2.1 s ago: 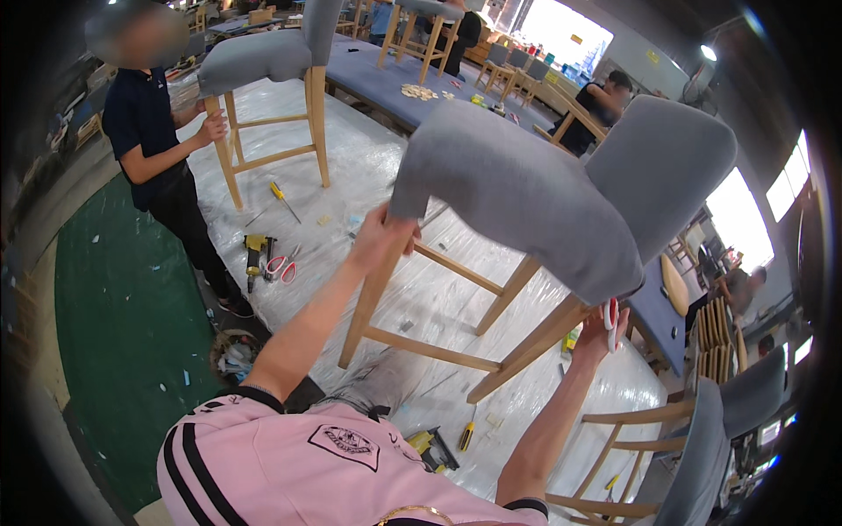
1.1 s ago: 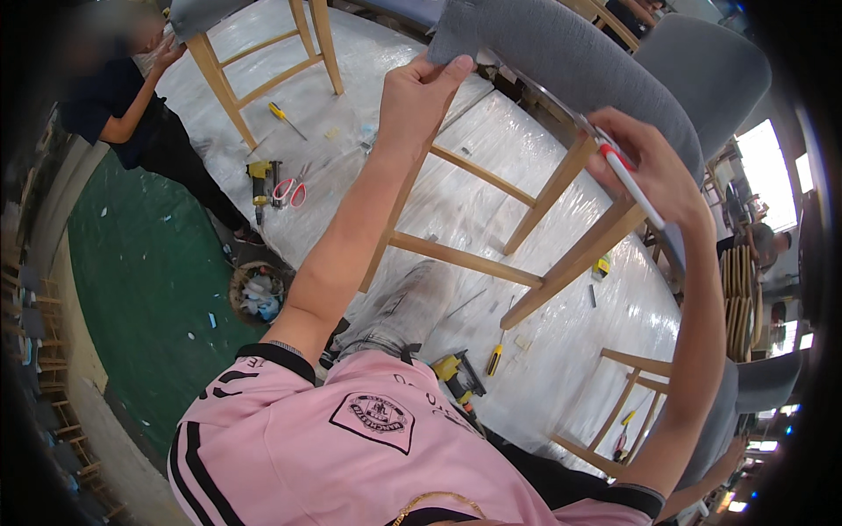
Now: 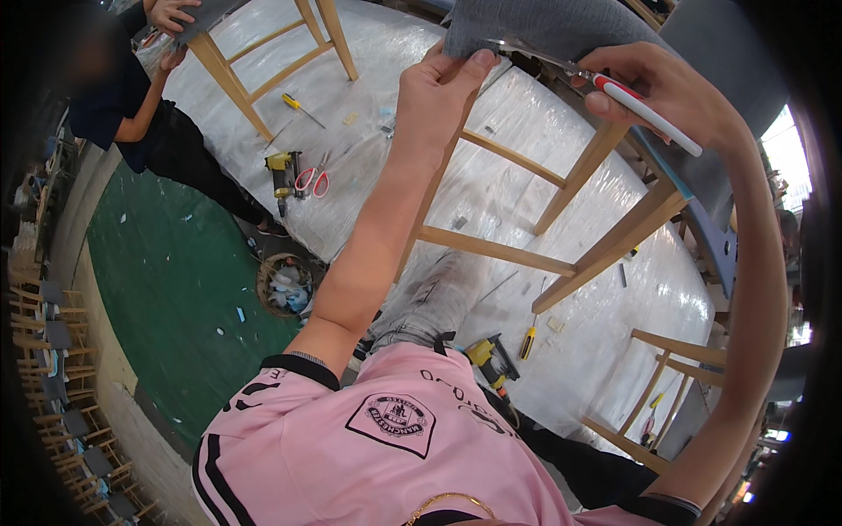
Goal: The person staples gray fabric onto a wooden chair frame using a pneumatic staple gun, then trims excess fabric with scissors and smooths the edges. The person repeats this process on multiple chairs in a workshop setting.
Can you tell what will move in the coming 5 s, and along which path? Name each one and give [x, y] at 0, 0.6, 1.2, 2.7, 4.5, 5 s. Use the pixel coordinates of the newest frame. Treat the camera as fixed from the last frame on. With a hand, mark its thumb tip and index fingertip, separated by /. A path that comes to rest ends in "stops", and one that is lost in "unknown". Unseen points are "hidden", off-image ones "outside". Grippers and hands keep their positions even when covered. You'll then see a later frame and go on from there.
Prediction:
gray upholstered wooden chair: [579, 53] [579, 53] [579, 53] [626, 126] [551, 166] [551, 179]
red and white scissors: [592, 79] [581, 85] [547, 78] [528, 386] [556, 357] [556, 357]
left hand: [490, 55]/[491, 58] [489, 64]/[492, 73] [491, 70]/[490, 69] outside unknown
right hand: [585, 115]/[593, 78] [571, 118]/[578, 89] [535, 102]/[558, 103] [531, 385]/[541, 382] [595, 232]/[600, 231] [614, 190]/[616, 190]

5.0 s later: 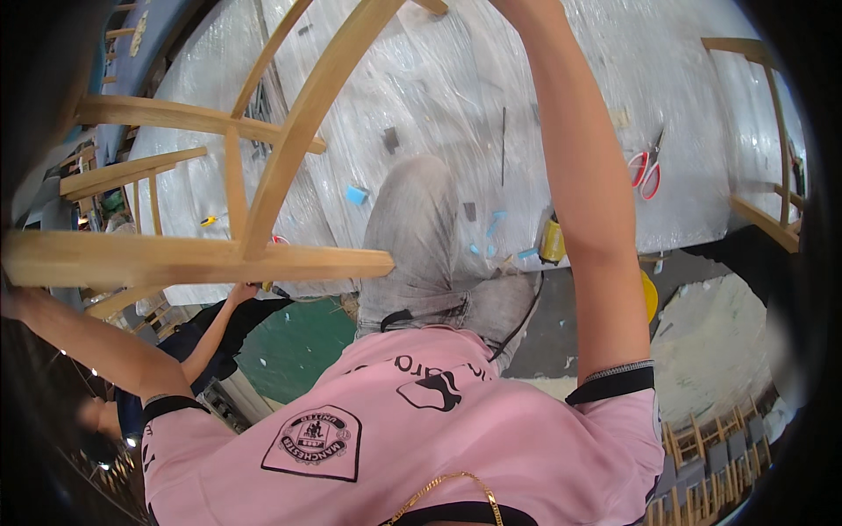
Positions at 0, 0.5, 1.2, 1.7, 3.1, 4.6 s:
gray upholstered wooden chair: [210, 125] [194, 141] hidden hidden hidden hidden
long yellow-handled screwdriver: hidden [584, 135] [665, 198] outside [270, 525] [267, 468]
right hand: outside [581, 143]/[596, 130] [645, 233]/[637, 194] [479, 491]/[467, 393] [411, 445]/[384, 390] [395, 417]/[377, 369]

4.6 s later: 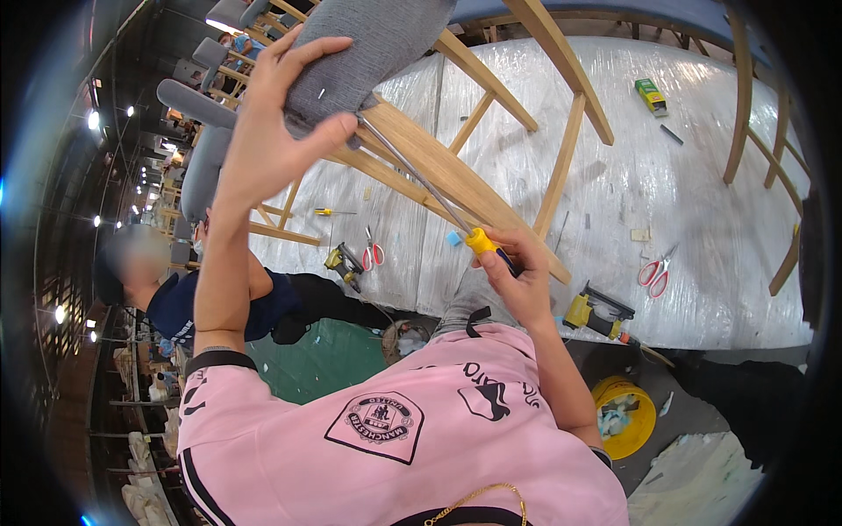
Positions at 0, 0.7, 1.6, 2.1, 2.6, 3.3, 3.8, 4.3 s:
gray upholstered wooden chair: [421, 72] hidden [409, 76] [374, 97] [380, 95] [381, 96] [381, 91] [383, 80]
long yellow-handled screwdriver: [447, 208] [513, 225] [451, 201] [506, 200] [476, 201] [441, 201] [457, 200] [424, 174]
right hand: [484, 257]/[485, 234] [557, 288]/[560, 259] [481, 249]/[481, 230] [538, 263]/[542, 238] [521, 259]/[525, 232] [475, 246]/[478, 225] [492, 248]/[494, 226] [453, 230]/[456, 210]

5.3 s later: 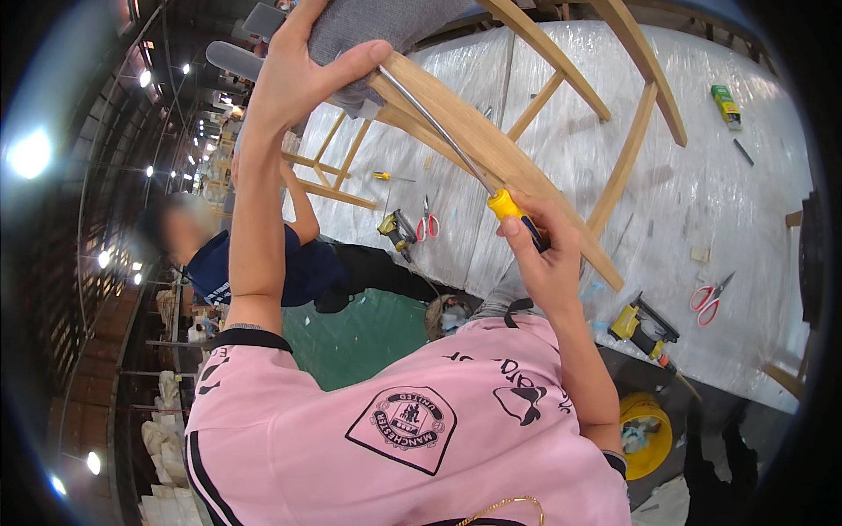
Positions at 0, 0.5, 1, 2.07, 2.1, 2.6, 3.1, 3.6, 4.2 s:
gray upholstered wooden chair: [434, 53] [438, 58] [450, 51] [398, 73] [395, 70] [492, 24] [543, 45] [491, 6] outside
long yellow-handled screwdriver: [474, 168] [479, 182] [501, 185] [602, 55] [635, 28] [607, 168] [678, 273] [775, 141] hidden
left hand: [387, 50]/outside [390, 78]/outside [405, 81]/outside [330, 45]/[350, 4] [335, 45]/[354, 4] [331, 101]/[335, 88] [402, 104]/[386, 83] [311, 64]/[330, 51] unknown
right hand: [506, 224]/[512, 202] [509, 239]/[511, 219] [531, 246]/[530, 226] [506, 107]/[580, 43] [503, 110]/[576, 49] [547, 197]/[553, 166] [608, 280]/[633, 254] [737, 134]/[732, 116] [774, 231]/[790, 211]

